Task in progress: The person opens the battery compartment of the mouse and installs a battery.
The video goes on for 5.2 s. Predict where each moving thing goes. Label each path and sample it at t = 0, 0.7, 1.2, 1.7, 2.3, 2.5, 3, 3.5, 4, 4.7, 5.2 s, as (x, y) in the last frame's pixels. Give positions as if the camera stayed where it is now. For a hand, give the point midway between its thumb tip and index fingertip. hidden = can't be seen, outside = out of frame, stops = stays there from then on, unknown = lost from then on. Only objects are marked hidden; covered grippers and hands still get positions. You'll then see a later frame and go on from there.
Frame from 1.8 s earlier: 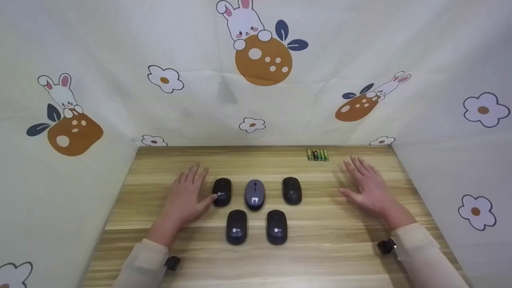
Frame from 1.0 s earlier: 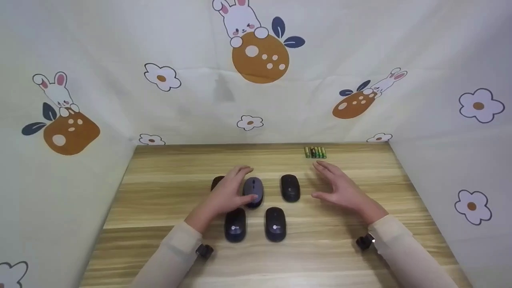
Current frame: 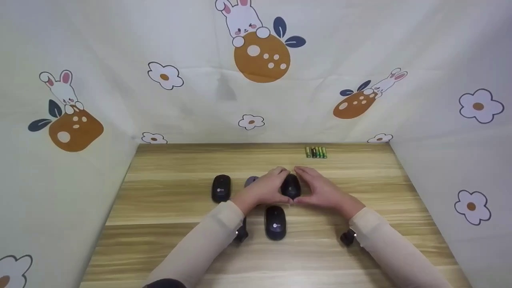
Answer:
black wireless mouse: (290, 187) (291, 187) (290, 187) (290, 186) (279, 191) (276, 193) stops
left hand: (288, 188) (289, 193) (288, 188) (286, 187) (275, 193) (272, 194) (268, 198) (270, 198) (269, 194) (269, 191) (268, 189)
right hand: (292, 187) (289, 190) (289, 189) (288, 188) (277, 193) (275, 195) (272, 200) (273, 198) (274, 196) (275, 191) (272, 190)

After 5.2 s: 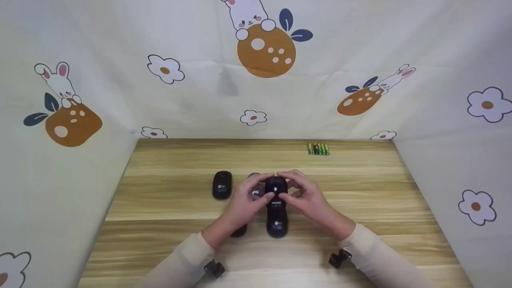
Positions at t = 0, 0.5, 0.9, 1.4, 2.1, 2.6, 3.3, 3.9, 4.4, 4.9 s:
black battery cover: (277, 182) (278, 185) (278, 185) (281, 180) (299, 166) (316, 167) (327, 164) stops
right hand: (275, 188) (273, 190) (274, 190) (278, 184) (298, 169) (314, 169) (324, 165) (324, 166) (326, 166) (329, 154)

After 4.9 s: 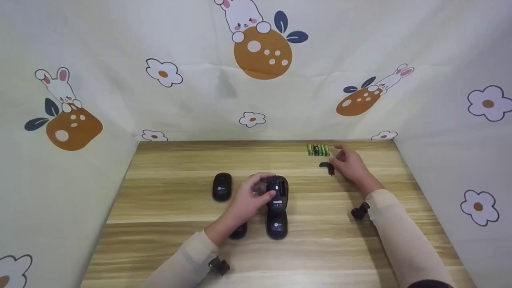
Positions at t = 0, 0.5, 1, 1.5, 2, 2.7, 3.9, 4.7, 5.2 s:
green and gold battery: (327, 150) (327, 150) (329, 150) (334, 149) (332, 148) (315, 155) (288, 177) (286, 184) (286, 185)
right hand: (329, 155) (323, 152) (323, 154) (330, 152) (327, 151) (313, 154) (286, 174) (281, 179) (280, 183)

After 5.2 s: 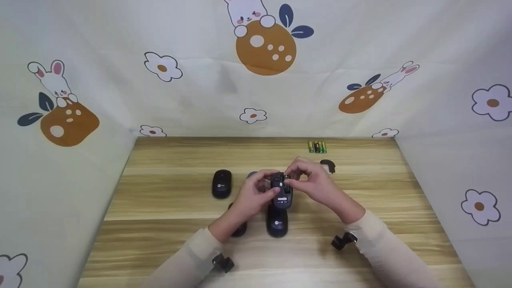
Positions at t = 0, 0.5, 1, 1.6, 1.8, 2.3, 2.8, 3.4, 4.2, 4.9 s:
black wireless mouse: (282, 190) (282, 191) (282, 190) (282, 190) (282, 190) (282, 190) (282, 187) (291, 181) (304, 171) (311, 168)
green and gold battery: (287, 183) (287, 184) (288, 184) (287, 185) (287, 185) (287, 186) (287, 183) (296, 176) (308, 166) (315, 163)
left hand: (276, 184) (275, 183) (276, 184) (277, 184) (277, 184) (277, 183) (277, 180) (285, 181) (297, 173) (304, 171)
right hand: (281, 181) (281, 179) (281, 180) (281, 181) (281, 180) (282, 180) (282, 188) (290, 183) (303, 174) (308, 171)

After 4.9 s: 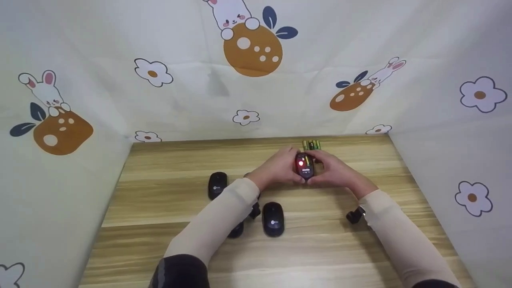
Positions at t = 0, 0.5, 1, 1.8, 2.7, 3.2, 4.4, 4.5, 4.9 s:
black wireless mouse with white logo: (273, 219) (273, 219) (273, 219) (273, 219) (273, 219) (273, 219) (274, 213) (274, 210) (274, 199)
left hand: (299, 170) (302, 171) (302, 171) (298, 167) (268, 207) (266, 216) (270, 214) (270, 211) (269, 201)
right hand: (303, 170) (304, 170) (304, 170) (306, 169) (279, 210) (273, 217) (272, 215) (272, 211) (273, 201)

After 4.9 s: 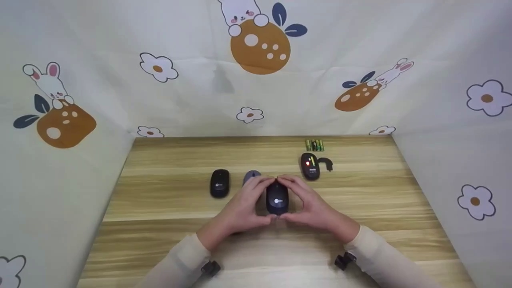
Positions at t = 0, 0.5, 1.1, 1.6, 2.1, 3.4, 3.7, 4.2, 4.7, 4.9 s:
black battery cover: hidden hidden hidden hidden hidden (280, 182) (279, 184) (281, 182) (285, 180) (290, 178)
left hand: (272, 200) (271, 197) (272, 195) (269, 192) (271, 192) stops
right hand: (276, 200) (277, 198) (277, 196) (279, 194) (280, 191) (277, 189) (277, 191) (278, 189) (283, 184) (287, 181)

